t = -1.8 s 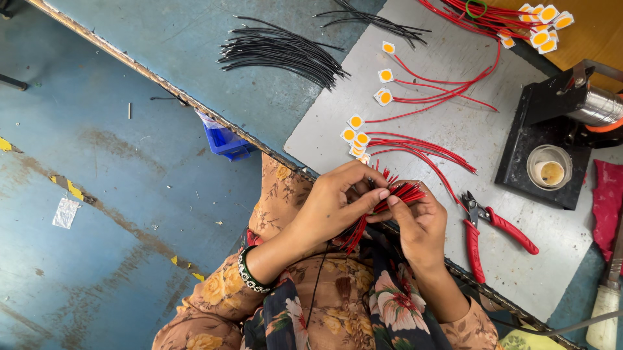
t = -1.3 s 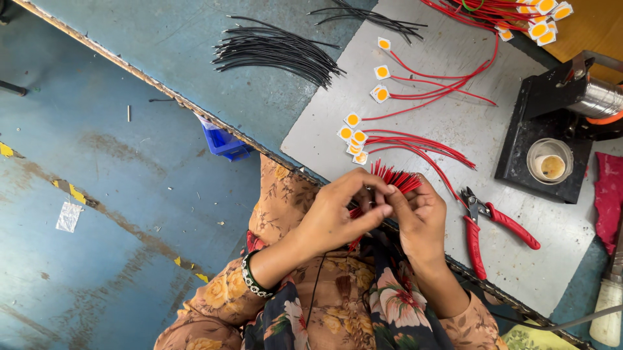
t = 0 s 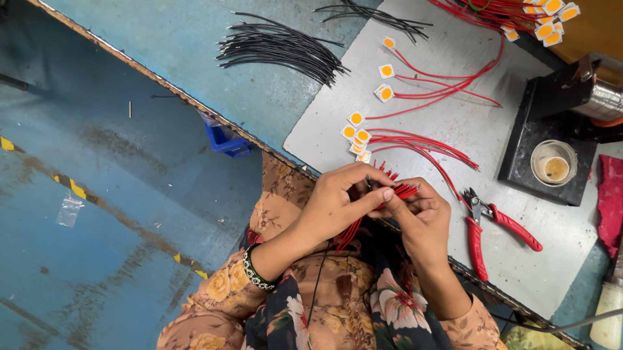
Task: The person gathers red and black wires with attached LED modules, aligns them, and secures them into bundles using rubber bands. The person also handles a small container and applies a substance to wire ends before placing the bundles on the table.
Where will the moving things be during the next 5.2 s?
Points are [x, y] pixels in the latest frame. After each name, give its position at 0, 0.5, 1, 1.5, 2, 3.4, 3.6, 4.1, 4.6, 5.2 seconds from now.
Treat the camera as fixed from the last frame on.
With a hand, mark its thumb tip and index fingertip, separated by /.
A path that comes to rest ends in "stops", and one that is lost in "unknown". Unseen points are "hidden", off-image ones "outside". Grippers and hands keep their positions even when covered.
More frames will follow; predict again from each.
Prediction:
red wire bundle with green rubber band: [380, 202] [389, 187] [391, 185] [388, 195] [391, 195] [383, 200] [386, 193] [381, 201] [376, 206] [374, 208]
small bunch of black wires: [370, 184] [371, 197] [381, 201] [378, 185] [378, 187] [364, 185] [366, 191] [365, 187] stops
left hand: [386, 194]/[386, 186] [381, 204]/[379, 192] [388, 213]/[388, 193] [386, 193]/[389, 185] [385, 196]/[389, 185] [382, 194]/[378, 187] [382, 197]/[378, 189] stops
right hand: [388, 192]/[388, 186] [394, 189]/[394, 183] [399, 187]/[399, 182] [402, 187]/[399, 181] [402, 188]/[398, 186] [391, 193]/[389, 188] [391, 193]/[391, 188] [392, 190]/[387, 186] [385, 197]/[383, 189] [388, 199]/[383, 192]

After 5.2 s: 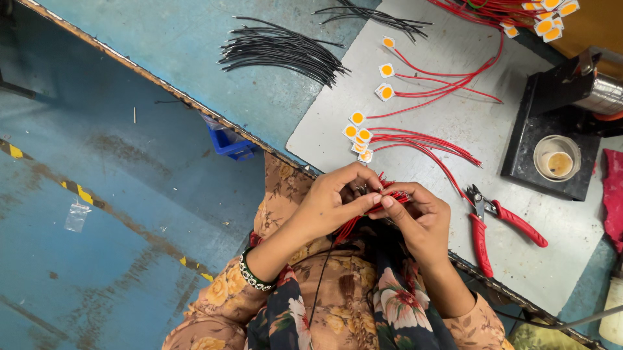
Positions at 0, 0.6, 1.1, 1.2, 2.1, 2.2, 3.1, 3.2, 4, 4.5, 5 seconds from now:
red wire bundle with green rubber band: [374, 208] [383, 200] [383, 201] [381, 204] [380, 196] [385, 194] [391, 185] [391, 185] [392, 181] [393, 188] [398, 181]
small bunch of black wires: [362, 188] [365, 189] [365, 190] [365, 189] [357, 191] [360, 195] [372, 177] [372, 177] [374, 179] [371, 183] [379, 182]
left hand: [377, 198]/[376, 186] [380, 195]/[379, 185] [380, 198]/[378, 190] [380, 197]/[378, 189] [376, 199]/[370, 191] [378, 204]/[374, 196] [382, 184]/[390, 183] [382, 183]/[387, 182] [394, 195]/[390, 181] [388, 197]/[382, 186] [391, 198]/[390, 182]
right hand: [388, 199]/[383, 192] [391, 193]/[390, 187] [391, 192]/[387, 190] [390, 193]/[387, 189] [394, 188]/[391, 183] [398, 186]/[394, 181] [405, 181]/[399, 180] [405, 184]/[399, 179] [398, 182]/[400, 173] [408, 176]/[407, 172] [416, 174]/[414, 171]

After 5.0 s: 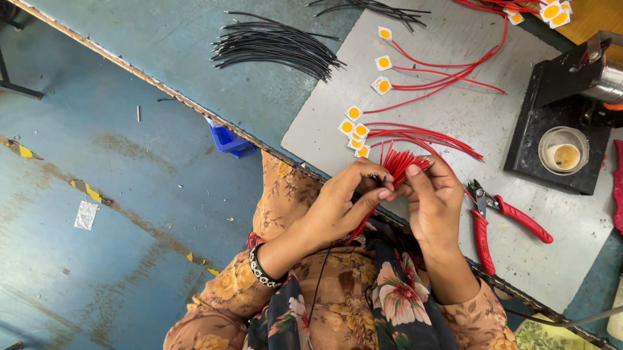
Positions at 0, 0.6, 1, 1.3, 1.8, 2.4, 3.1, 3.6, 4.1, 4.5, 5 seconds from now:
red wire bundle with green rubber band: [393, 178] [389, 187] [390, 185] [390, 185] [379, 195] [389, 186] [390, 189] [381, 209] [375, 207] [375, 220] [370, 241]
small bunch of black wires: [373, 179] [365, 174] [366, 178] [366, 173] [366, 169] [367, 179] [375, 183] [370, 184] [374, 189] [372, 188] [273, 145]
left hand: [385, 195]/[384, 179] [381, 186]/[374, 174] [381, 189]/[377, 179] [383, 185]/[377, 171] [385, 180]/[380, 170] [382, 189]/[378, 179] [384, 205]/[388, 186] [369, 190]/[386, 189] [364, 196]/[384, 189] [365, 193]/[381, 187] [228, 99]/[255, 111]
right hand: [412, 169]/[409, 167] [404, 174]/[401, 169] [399, 175]/[399, 171] [402, 175]/[399, 169] [395, 179]/[390, 175] [397, 180]/[388, 165] [399, 173]/[391, 185] [380, 184]/[370, 179] [384, 183]/[365, 184] [380, 194]/[358, 204] [374, 208]/[360, 217]

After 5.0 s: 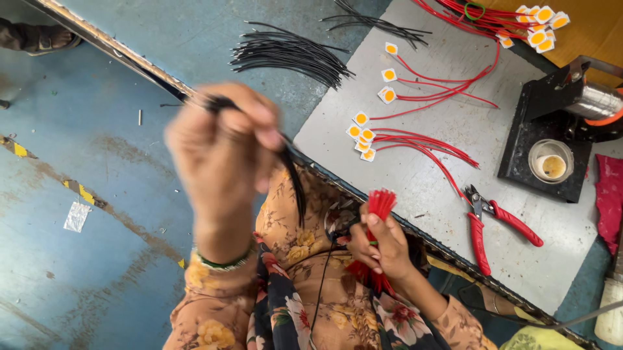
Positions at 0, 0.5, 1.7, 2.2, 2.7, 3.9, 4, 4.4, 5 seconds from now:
red wire bundle with green rubber band: [375, 241] [446, 199] [499, 169] outside outside outside stops
small bunch of black wires: [280, 148] hidden outside stops
large bundle of black wires: [292, 53] [292, 53] [292, 53] [292, 53] [292, 53] [306, 67] [303, 65] [301, 51] [300, 49]
right hand: [378, 210]/[364, 218] [475, 172]/[454, 179] [540, 135]/[518, 140] [417, 220]/[417, 215] [393, 241]/[389, 235] [400, 222]/[404, 216] [400, 218]/[403, 212] [396, 208]/[398, 202] [395, 208]/[397, 202]

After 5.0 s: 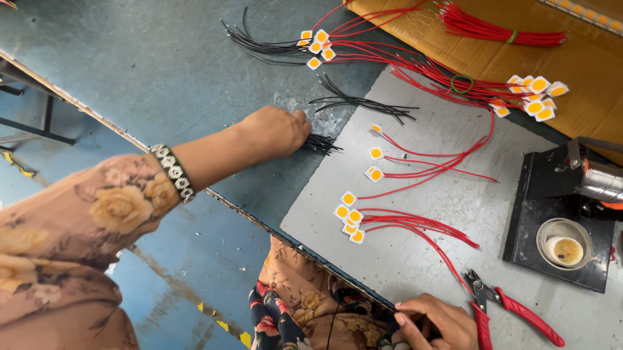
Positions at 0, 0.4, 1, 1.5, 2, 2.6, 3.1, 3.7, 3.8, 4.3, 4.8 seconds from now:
large bundle of black wires: [302, 142] [289, 127] [352, 151] [412, 270] [435, 268] [498, 299] [474, 297] [486, 305] [487, 307] [522, 313] [567, 336]
left hand: [288, 139]/[291, 129] [293, 133]/[291, 118] [371, 149]/[368, 132] [420, 254]/[419, 255] [415, 287]/[416, 212] [464, 291]/[471, 286] [458, 292]/[465, 270] [457, 289]/[463, 269] [456, 290]/[461, 271] [465, 296]/[470, 276] [475, 307]/[461, 296]
right hand: [398, 314]/[400, 307] [402, 315]/[404, 310] [418, 314]/[420, 275] [398, 289]/[410, 306] [489, 269]/[492, 253] [481, 298]/[476, 306] [456, 291]/[466, 299] [464, 293]/[472, 314] [467, 296]/[475, 319] [527, 292]/[514, 323] [516, 297]/[512, 329]

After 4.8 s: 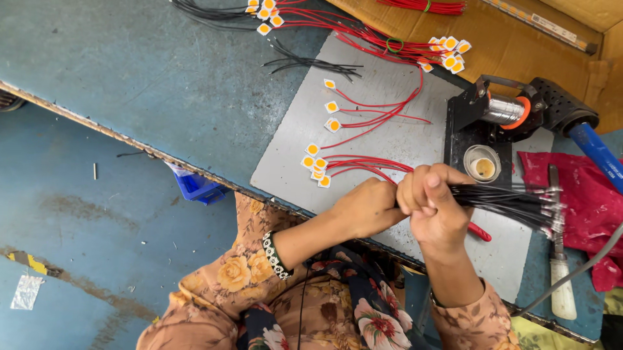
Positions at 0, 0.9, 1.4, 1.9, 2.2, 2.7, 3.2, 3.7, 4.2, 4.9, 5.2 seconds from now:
large bundle of black wires: [472, 197] [525, 219] [489, 220] [559, 253] [618, 300] outside [559, 258] [495, 213] [481, 214] [474, 225] [500, 218]
small white cup of yellow flux: [483, 168] [483, 168] [483, 168] [483, 168] [483, 168] [451, 178] [417, 188] [381, 199] [379, 203] [383, 210] [385, 209]
left hand: [409, 210]/[397, 208] [406, 196]/[395, 193] [360, 131]/[419, 117] [440, 160]/[457, 154] [456, 171]/[468, 149] [475, 168]/[493, 165] [457, 206]/[470, 185] [381, 220]/[377, 163] [384, 224]/[378, 164] [386, 231]/[384, 173] [387, 229]/[382, 172]
right hand: [439, 170]/[437, 201] [522, 183]/[490, 224] [460, 188]/[445, 225] [561, 222]/[516, 249] outside/[579, 284] outside/[566, 275] [431, 147]/[414, 186] [453, 174]/[438, 211] [454, 183]/[443, 220] [431, 196]/[431, 225] [480, 187]/[464, 225]

